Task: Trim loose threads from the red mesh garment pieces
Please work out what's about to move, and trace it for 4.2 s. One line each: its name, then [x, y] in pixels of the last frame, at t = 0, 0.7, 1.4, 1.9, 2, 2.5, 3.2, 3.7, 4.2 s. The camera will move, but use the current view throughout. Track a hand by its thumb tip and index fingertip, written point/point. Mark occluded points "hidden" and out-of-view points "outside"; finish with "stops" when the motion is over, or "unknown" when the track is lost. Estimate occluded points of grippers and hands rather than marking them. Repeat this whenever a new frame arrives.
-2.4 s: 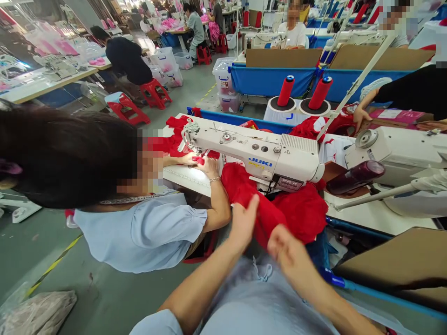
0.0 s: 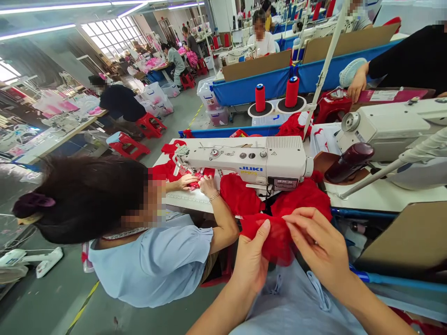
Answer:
red mesh garment piece: [271, 236] [264, 234] [275, 227] [281, 232] [281, 232] [279, 229] [282, 231] [282, 226] [267, 229]
left hand: [270, 221]/[268, 220] [271, 223]/[272, 225] [258, 210]/[264, 212] [263, 210]/[271, 214] [266, 207]/[267, 219] [268, 211]/[264, 211] [274, 216]/[269, 212] [278, 217]/[272, 213] [282, 225]/[280, 221]
right hand: [290, 224]/[282, 218] [288, 227]/[277, 222] [296, 226]/[291, 231] [292, 225]/[290, 226] [293, 225]/[290, 227] [296, 226]/[291, 229] [308, 223]/[297, 219] [314, 222]/[310, 217] [289, 222]/[283, 223]

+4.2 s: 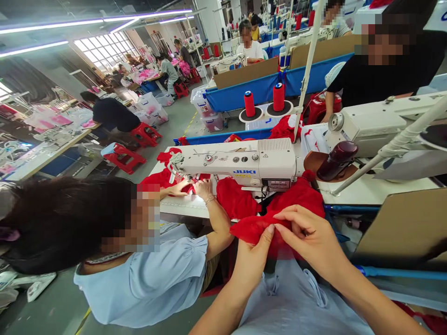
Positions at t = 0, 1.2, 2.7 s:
red mesh garment piece: [260, 230] [285, 221] [286, 251]
left hand: [273, 225]/[273, 222] [304, 223]/[293, 218] [306, 255]/[308, 253]
right hand: [280, 222]/[274, 223] [312, 224]/[308, 223] [318, 256]/[304, 255]

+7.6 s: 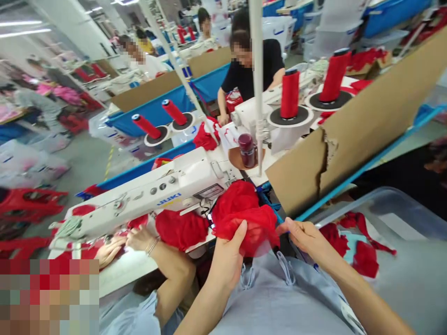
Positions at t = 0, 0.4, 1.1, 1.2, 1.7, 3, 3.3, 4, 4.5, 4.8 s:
red mesh garment piece: [250, 229] [236, 242] [226, 246] [225, 247] [212, 253] [221, 248] [218, 261] [222, 250] [224, 254] [227, 262]
left hand: [248, 221]/[245, 220] [224, 227]/[231, 228] [208, 238]/[215, 236] [211, 240]/[216, 237] [211, 247]/[211, 243] [214, 242]/[228, 233] [210, 246]/[221, 244] [212, 251]/[217, 254] [222, 260]/[226, 257] [218, 263]/[229, 260]
right hand: [282, 224]/[280, 241] [246, 234]/[253, 237] [242, 232]/[244, 229] [241, 232]/[244, 230] [237, 243]/[243, 232] [228, 234]/[223, 221] [226, 245]/[226, 236] [228, 220]/[233, 223] [223, 223]/[227, 226] [229, 221]/[230, 218]

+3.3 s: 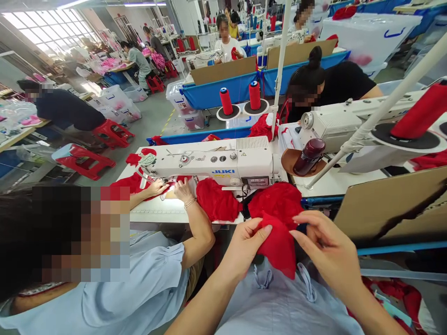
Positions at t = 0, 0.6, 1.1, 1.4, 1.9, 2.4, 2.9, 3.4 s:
red mesh garment piece: [279, 244] [284, 236] [288, 240] [282, 249] [275, 246] [275, 223] [276, 236] [276, 233]
left hand: [276, 226]/[281, 230] [277, 232]/[272, 236] [290, 245]/[285, 244] [288, 246]/[288, 249] [271, 222]/[273, 222] [281, 231]/[271, 230] [270, 214]/[271, 224] [267, 210]/[272, 222]
right hand: [290, 233]/[290, 225] [302, 211]/[300, 217] [297, 212]/[296, 217] [289, 213]/[287, 210] [285, 238]/[283, 247] [284, 221]/[283, 225] [283, 222]/[285, 223] [286, 218]/[286, 211]

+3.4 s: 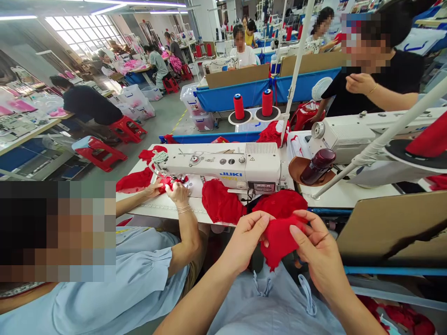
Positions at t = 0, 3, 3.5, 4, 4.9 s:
red mesh garment piece: [281, 238] [350, 81] hidden hidden hidden
left hand: [273, 215]/[277, 227] [359, 51]/[358, 58] [358, 58]/[359, 65] [318, 137]/[323, 130] [296, 188]/[298, 195]

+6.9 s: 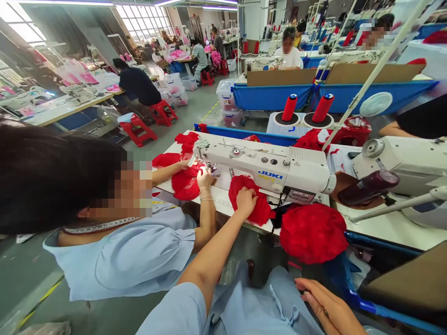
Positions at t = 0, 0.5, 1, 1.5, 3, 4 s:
red mesh garment piece: [250, 199] [261, 220] [280, 252] [292, 280] [272, 255] [285, 242]
thin metal hand tool: hidden [327, 285] [337, 253] [343, 256] [299, 305] [326, 274]
left hand: [258, 190]/[255, 187] [253, 209]/[258, 206] [248, 241]/[262, 240] [267, 266]/[273, 250] [261, 232]/[260, 231] [278, 238]/[288, 237]
right hand: [305, 296]/[292, 286] [301, 274]/[291, 269] [300, 248]/[299, 252] [320, 263]/[304, 253] [303, 278]/[293, 281] [296, 259]/[291, 269]

